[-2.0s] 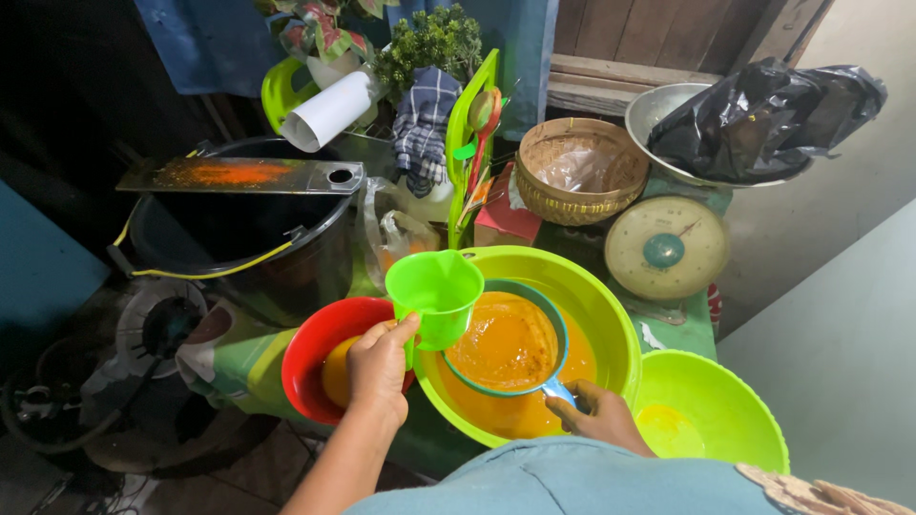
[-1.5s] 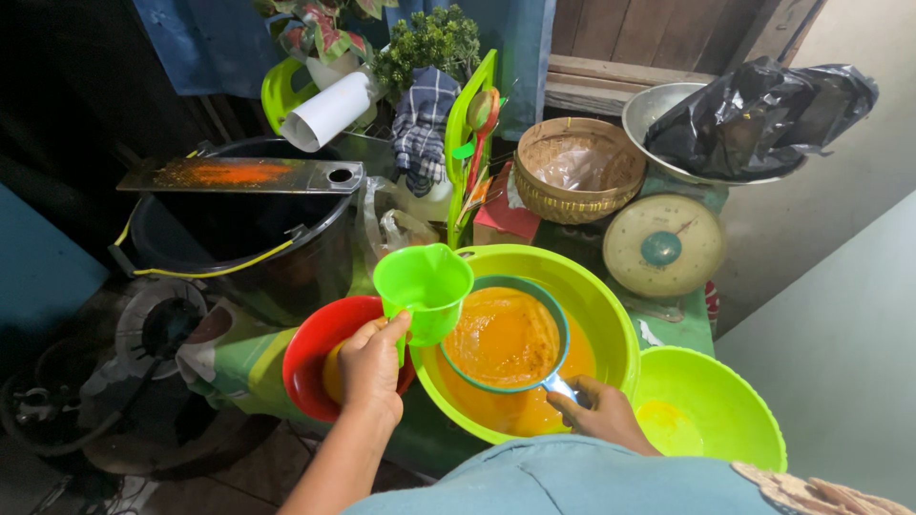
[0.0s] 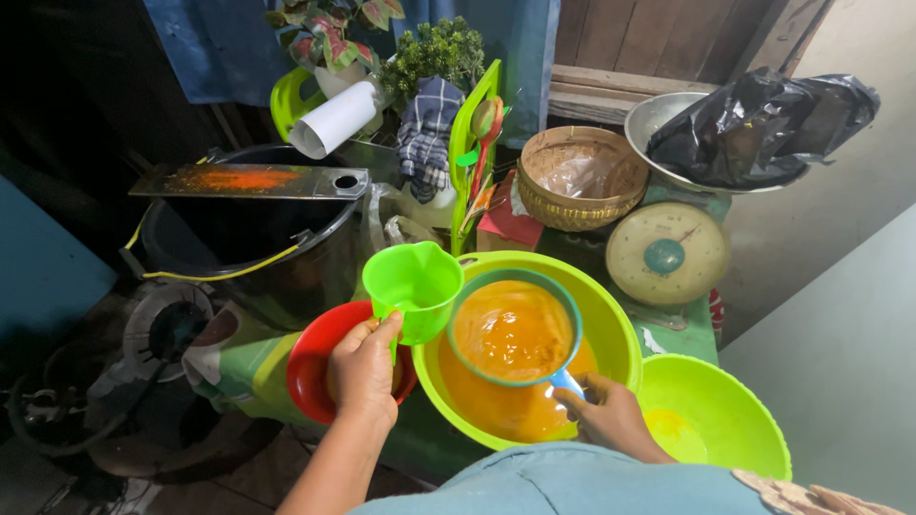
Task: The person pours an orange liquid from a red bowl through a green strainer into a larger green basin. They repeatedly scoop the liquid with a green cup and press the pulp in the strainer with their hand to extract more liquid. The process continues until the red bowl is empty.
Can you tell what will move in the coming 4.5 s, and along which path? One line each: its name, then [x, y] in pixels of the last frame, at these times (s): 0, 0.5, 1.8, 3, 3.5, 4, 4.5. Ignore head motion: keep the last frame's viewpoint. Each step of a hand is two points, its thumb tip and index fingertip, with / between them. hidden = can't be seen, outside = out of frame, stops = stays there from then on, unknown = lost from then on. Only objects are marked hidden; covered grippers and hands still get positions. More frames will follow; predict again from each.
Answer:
green strainer with blue handle: [515, 328] [516, 326] [504, 321] [522, 307] [518, 312] [501, 325] [498, 330]
right hand: [560, 395]/[562, 399] [561, 391]/[563, 392] [555, 383]/[555, 384] [555, 372]/[560, 380] [558, 373]/[562, 383] [553, 381]/[554, 381] [555, 385]/[556, 385]

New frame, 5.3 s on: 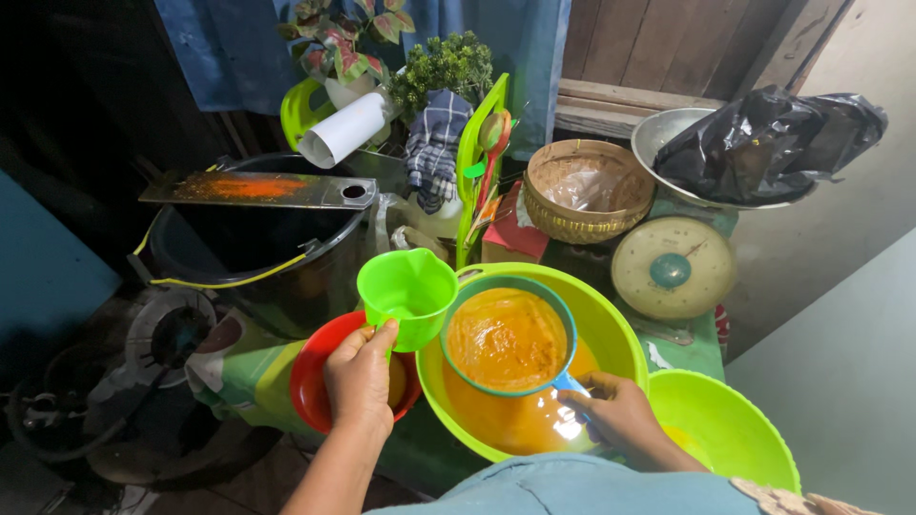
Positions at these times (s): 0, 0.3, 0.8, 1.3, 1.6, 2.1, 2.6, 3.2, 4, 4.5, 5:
green plastic measuring cup: [406, 298] [408, 297] [410, 299] [409, 302] [408, 303] [419, 294] [514, 278] [570, 308] [598, 318] [709, 347] [698, 430]
green strainer with blue handle: [508, 336] [512, 331] [507, 335] [514, 330] [508, 334] [511, 335] [500, 329] [497, 310] [492, 306] [500, 287] [513, 319]
left hand: [391, 322]/[393, 325] [393, 320]/[395, 325] [393, 324]/[393, 328] [392, 326]/[392, 330] [391, 326]/[392, 329] [399, 325]/[401, 324] [480, 342]/[479, 333] [474, 353]/[474, 367] [526, 354]/[538, 361] [487, 357]/[491, 349] [486, 382]/[482, 383]
right hand: [562, 394]/[563, 393] [563, 391]/[565, 393] [564, 392]/[565, 393] [564, 389]/[565, 393] [562, 390]/[564, 392] [562, 389]/[565, 395] [558, 342]/[539, 364] [565, 337]/[555, 373] [572, 349]/[549, 366] [719, 378]/[713, 401] [728, 447]/[736, 470]

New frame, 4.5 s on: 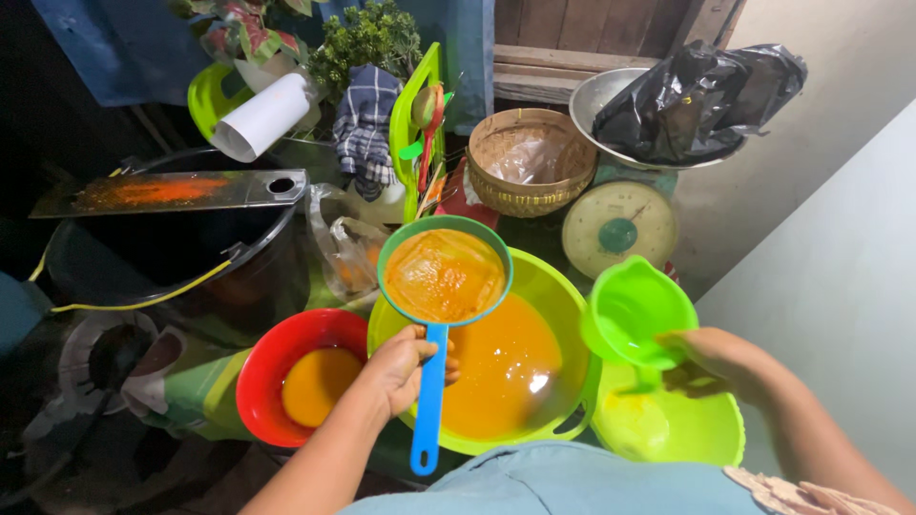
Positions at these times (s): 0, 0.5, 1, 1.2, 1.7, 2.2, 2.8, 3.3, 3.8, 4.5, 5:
green plastic measuring cup: [637, 316] [642, 391] [604, 395] stops
green strainer with blue handle: [445, 272] [460, 304] [464, 313] [466, 316] [466, 315] [471, 314] [477, 307] [472, 306] [460, 303] [469, 308] [472, 306]
left hand: [438, 344]/[443, 336] [437, 370]/[435, 372] [441, 383]/[435, 381] [446, 385]/[441, 384] [443, 385]/[440, 384] [444, 382]/[441, 381] [448, 378]/[443, 374] [441, 376]/[438, 372] [432, 373]/[430, 371] [441, 376]/[439, 374] [442, 373]/[440, 373]
right hand: [662, 337]/[659, 359] [678, 398]/[686, 419] [563, 282]/[560, 272] [493, 312]/[475, 286] [474, 307]/[458, 291] [461, 305]/[438, 283] [465, 288]/[456, 278] [451, 303]/[432, 290] [489, 324]/[461, 315] [472, 312]/[446, 296] [464, 342]/[447, 335]

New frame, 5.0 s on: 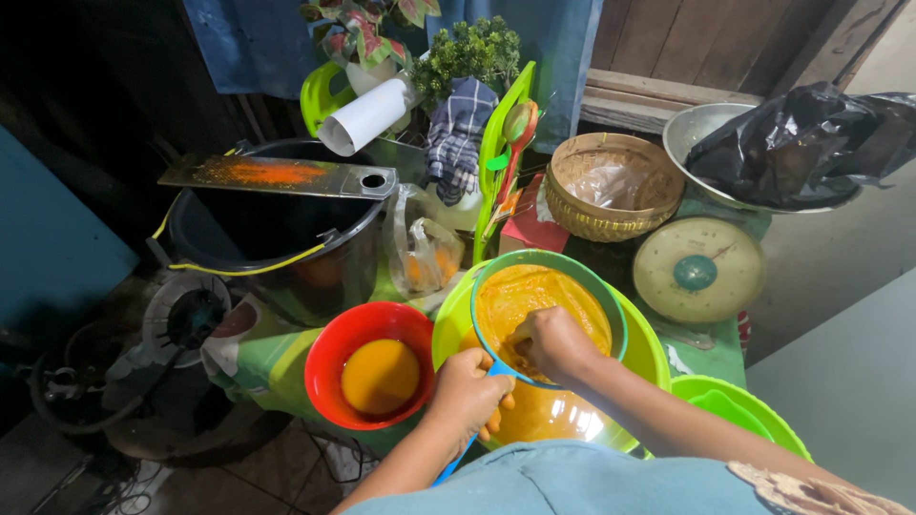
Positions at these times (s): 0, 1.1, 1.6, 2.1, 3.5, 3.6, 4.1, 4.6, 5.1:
green strainer with blue handle: [548, 319] [545, 321] [543, 321] [545, 324] [561, 339] [559, 339] [559, 328] [548, 321] [541, 317]
right hand: [531, 354]/[514, 344] [543, 329]/[533, 317] [550, 354]/[529, 336] [544, 363]/[533, 360] [542, 385]/[531, 378] [540, 391]/[529, 381] [528, 372]/[525, 363] [534, 370]/[530, 361] [544, 354]/[530, 350]

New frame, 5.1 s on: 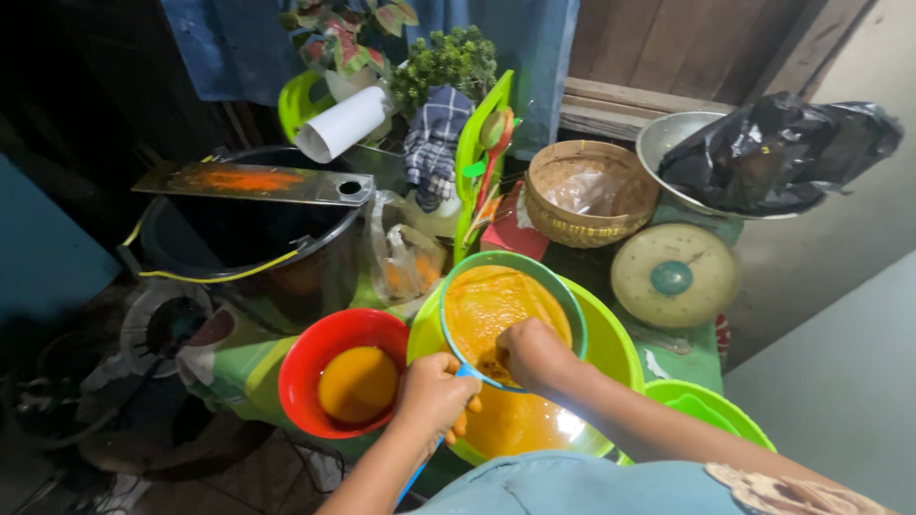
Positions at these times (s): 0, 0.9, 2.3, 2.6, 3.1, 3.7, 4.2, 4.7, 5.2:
green strainer with blue handle: [512, 320] [483, 331] [516, 342] [513, 336] [506, 333] [503, 333] [485, 327] [476, 321] [469, 325]
left hand: [473, 385]/[473, 386] [438, 385]/[437, 391] [469, 395]/[468, 395] [464, 388]/[464, 388] [459, 384]/[459, 386] [455, 385]/[456, 386] [440, 378]/[441, 381] [430, 372]/[430, 374] [421, 372]/[424, 373]
right hand: [518, 358]/[504, 354] [490, 358]/[477, 347] [533, 309]/[530, 314] [529, 307]/[522, 307] [531, 301]/[519, 299] [529, 306]/[511, 302] [505, 305]/[499, 313] [490, 283]/[483, 289] [447, 210]/[439, 203]

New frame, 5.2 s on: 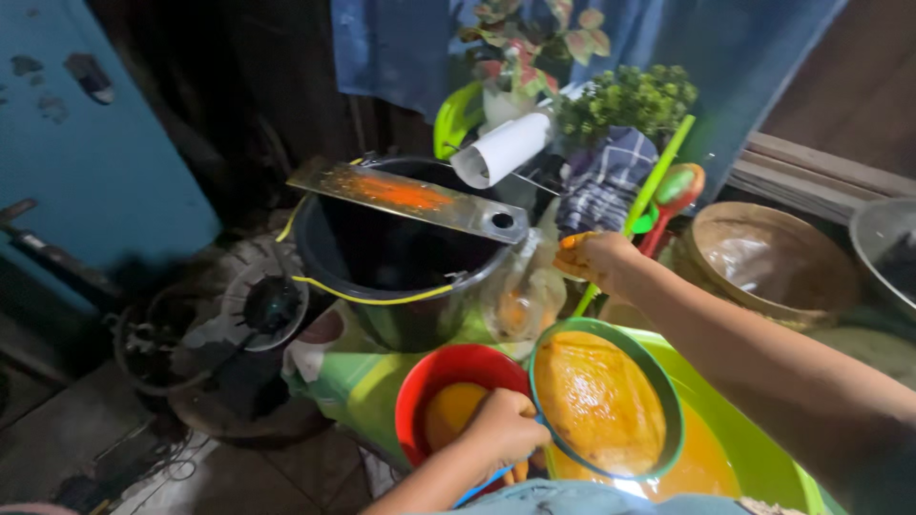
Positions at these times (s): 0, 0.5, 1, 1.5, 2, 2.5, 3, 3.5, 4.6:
green strainer with blue handle: [605, 399] [598, 401] [610, 378] [624, 380] [650, 372] [656, 389] [618, 434] [630, 440] [629, 437]
red plastic bowl: [461, 409] [461, 409] [461, 409] [461, 409] [461, 409] [461, 409] [446, 414] [431, 430] [542, 397]
left hand: [544, 439]/[544, 438] [541, 440]/[542, 439] [561, 426]/[564, 432] [593, 447]/[601, 438] [640, 458]/[639, 440] [440, 437]/[416, 418] [414, 458]/[412, 442] [392, 480]/[388, 447] [484, 440]/[488, 409]
right hand: [572, 253]/[564, 244] [548, 244]/[539, 248] [630, 368]/[609, 350] [659, 429]/[657, 415] [649, 426]/[640, 441] [701, 441]/[683, 454] [671, 483]/[653, 496] [683, 488]/[667, 502] [681, 474]/[667, 489]

